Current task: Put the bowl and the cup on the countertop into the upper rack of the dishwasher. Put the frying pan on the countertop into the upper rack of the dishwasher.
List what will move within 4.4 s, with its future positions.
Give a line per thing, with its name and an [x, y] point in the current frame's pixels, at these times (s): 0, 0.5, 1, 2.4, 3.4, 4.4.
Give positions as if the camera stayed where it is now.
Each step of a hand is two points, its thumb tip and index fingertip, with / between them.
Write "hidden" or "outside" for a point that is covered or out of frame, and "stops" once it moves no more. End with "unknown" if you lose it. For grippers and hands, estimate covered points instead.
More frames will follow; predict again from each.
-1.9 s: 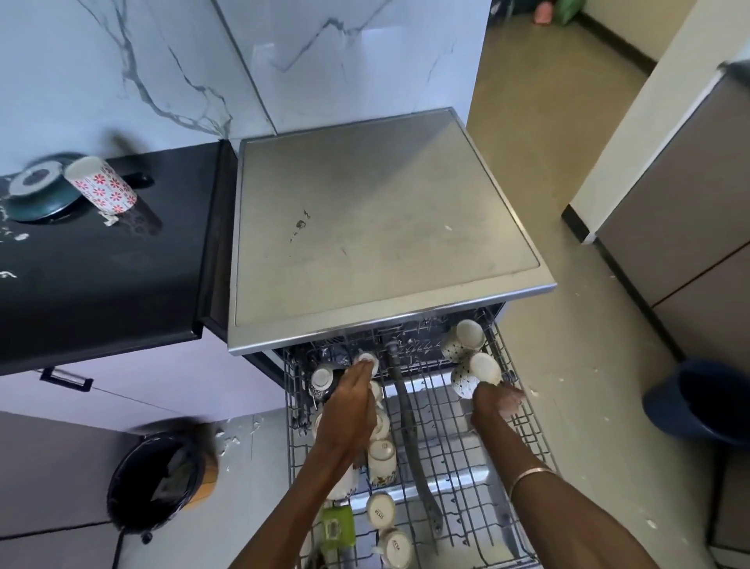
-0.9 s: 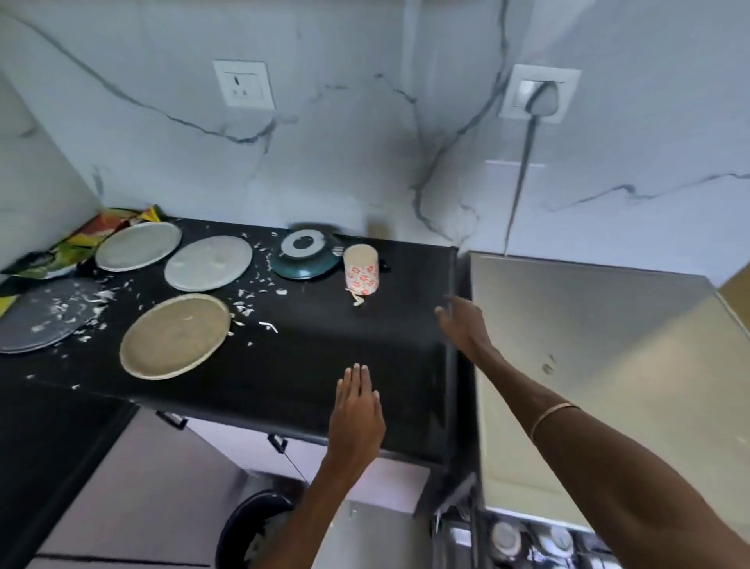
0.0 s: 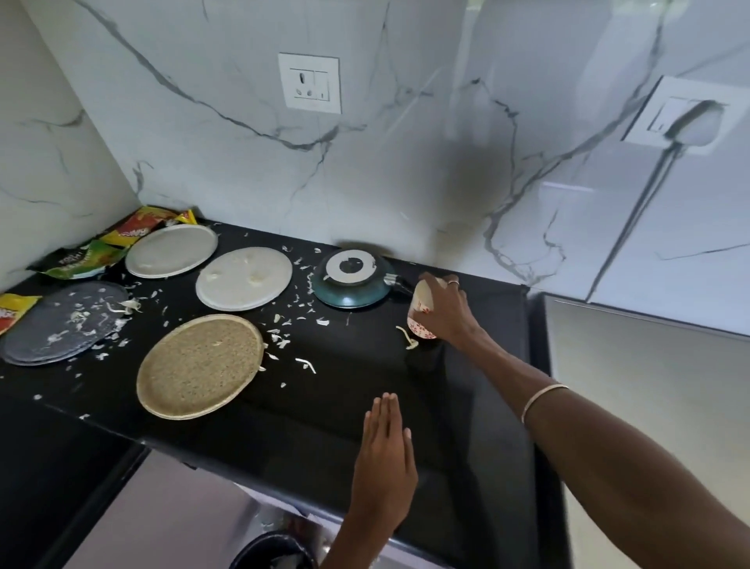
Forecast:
white mug with red flowers: [424, 310] [652, 422] outside outside outside hidden
left hand: [406, 430]/[391, 392] [627, 556]/[598, 498] outside outside outside [354, 399]/[345, 370]
right hand: [414, 316]/[421, 279] [635, 427]/[648, 373] outside outside outside [405, 303]/[411, 280]

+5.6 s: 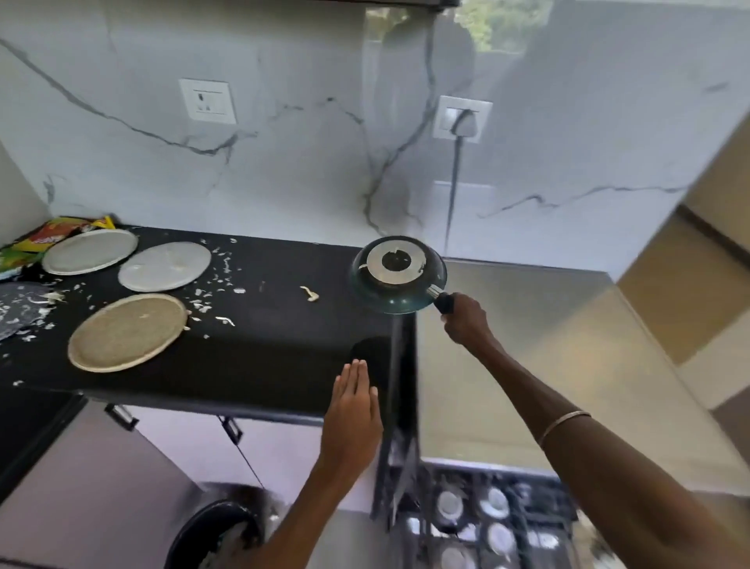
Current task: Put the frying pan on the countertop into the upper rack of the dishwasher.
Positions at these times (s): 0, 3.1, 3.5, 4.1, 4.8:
teal frying pan with black handle: [397, 273] outside stops
grey wire dishwasher rack with cups: [504, 528] [504, 528] [504, 528] [504, 528] outside
left hand: [372, 385]/[361, 361] outside outside outside outside
right hand: [448, 318]/[450, 314] outside outside outside outside

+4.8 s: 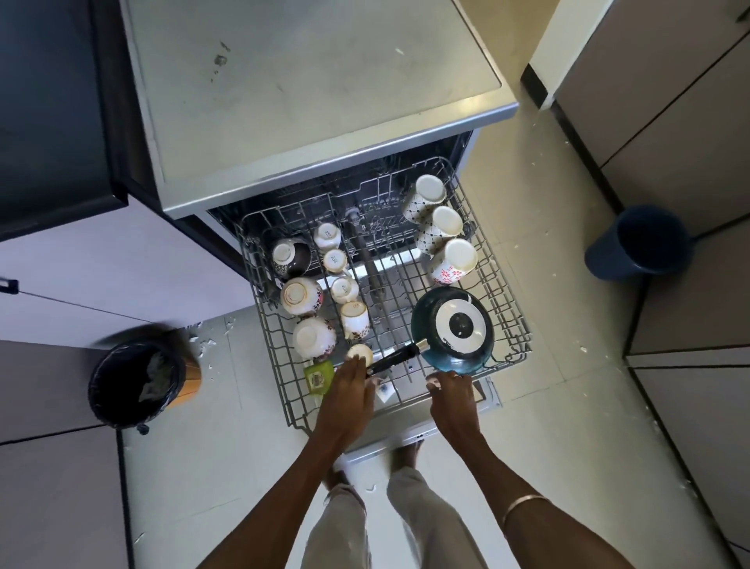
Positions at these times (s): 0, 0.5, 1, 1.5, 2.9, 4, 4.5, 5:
small white teacup: [384, 391] [384, 391] [384, 391] [384, 391] [408, 431] [386, 302] [386, 298] [391, 295]
left hand: [371, 379]/[362, 356] [375, 469]/[388, 441] [378, 470]/[390, 430] [385, 427]/[382, 405] [370, 430]/[367, 416] [380, 417]/[377, 409] [373, 417]/[380, 407] [364, 430]/[380, 409]
right hand: [437, 407]/[429, 393] [465, 412]/[447, 400] [473, 418]/[443, 390] [439, 452]/[420, 435] [413, 439]/[409, 408] [396, 317]/[387, 283] [402, 313]/[386, 280] [426, 325]/[422, 302]

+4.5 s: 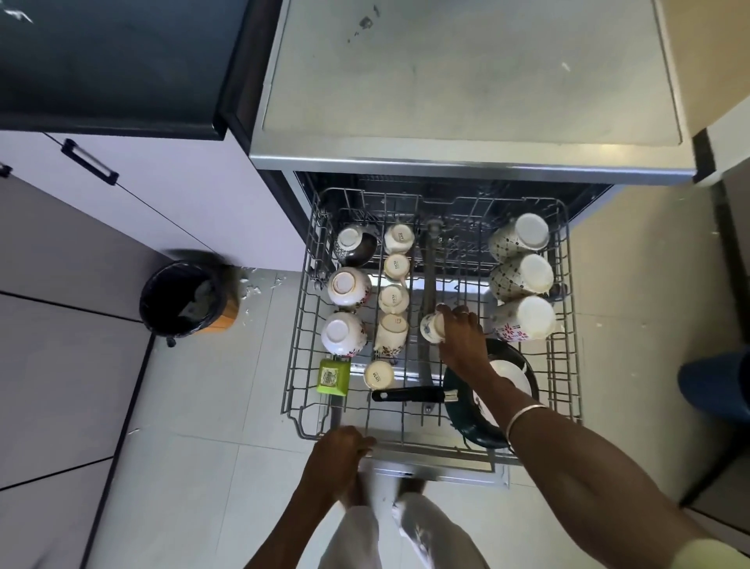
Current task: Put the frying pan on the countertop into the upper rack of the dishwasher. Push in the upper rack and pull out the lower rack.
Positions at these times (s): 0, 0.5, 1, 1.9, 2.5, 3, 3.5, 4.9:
small white teacup: [434, 327] [443, 160] stops
grey wire dishwasher rack with cups: [431, 323] [432, 320] [429, 324] [431, 277] [435, 225] [432, 186] [435, 161] [434, 173]
left hand: [367, 446]/[378, 438] [353, 454]/[378, 441] [338, 482]/[375, 457] [352, 412]/[378, 387] [363, 323]/[387, 294] [392, 242]/[387, 215] [398, 203]/[394, 182] [381, 282]/[379, 259]
right hand: [444, 351]/[442, 309] [464, 378]/[470, 350] [440, 465]/[436, 446] [471, 411]/[445, 389] [464, 310]/[480, 281] [463, 247]/[475, 215] [468, 206]/[482, 175] [458, 282]/[459, 256]

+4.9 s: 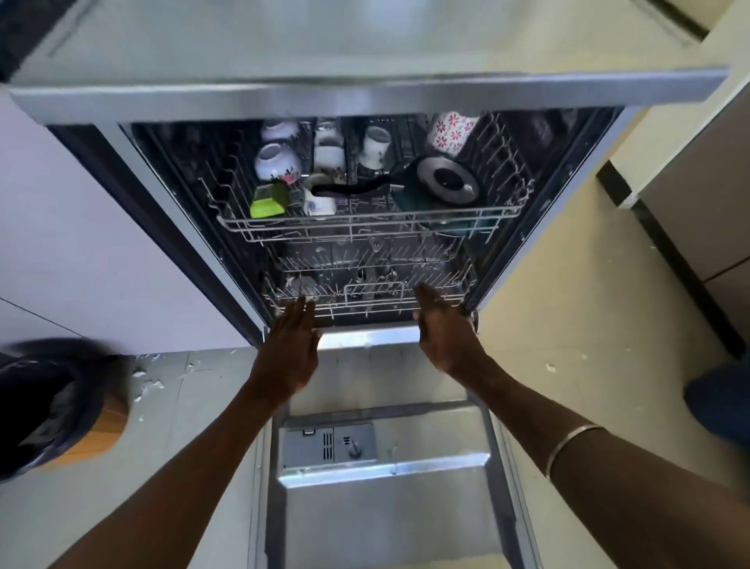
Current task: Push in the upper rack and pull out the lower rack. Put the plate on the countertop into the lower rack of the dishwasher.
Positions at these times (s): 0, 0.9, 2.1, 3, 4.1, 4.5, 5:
grey wire dishwasher rack with plate tines: [370, 282] [371, 288] [385, 407] stops
left hand: [316, 331]/[310, 299] [349, 316]/[358, 307] [361, 559]/[385, 533] outside/[347, 530] outside outside unknown
right hand: [424, 315]/[418, 280] [401, 311]/[395, 307] [446, 548]/[416, 532] [437, 547]/[446, 489] outside/[275, 496] outside outside

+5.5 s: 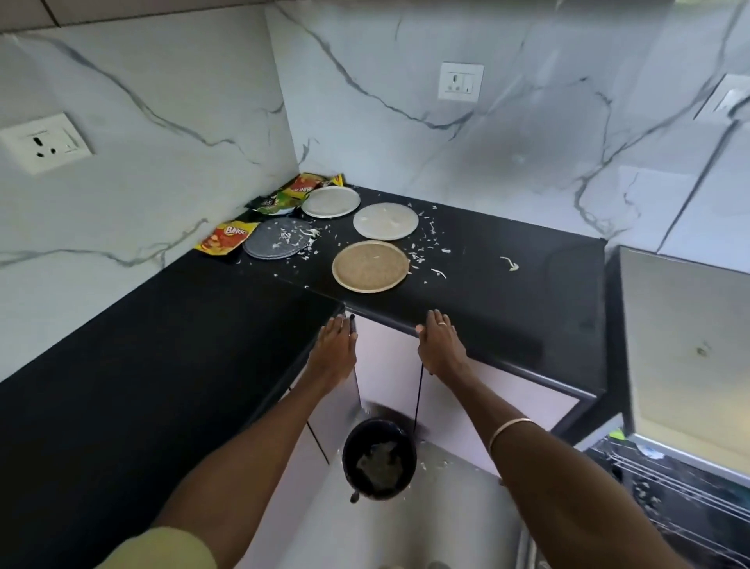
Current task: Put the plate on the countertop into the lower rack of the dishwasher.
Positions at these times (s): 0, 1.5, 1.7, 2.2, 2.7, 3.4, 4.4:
tan speckled plate: [370, 266] [383, 270] [398, 269] [488, 344] outside outside outside
left hand: [349, 335]/[344, 318] [350, 266]/[343, 259] [367, 268]/[360, 258] [457, 345]/[449, 331] outside/[583, 547] outside outside
right hand: [421, 328]/[432, 312] [444, 259]/[443, 255] [464, 276]/[465, 272] [581, 414]/[580, 410] outside outside outside

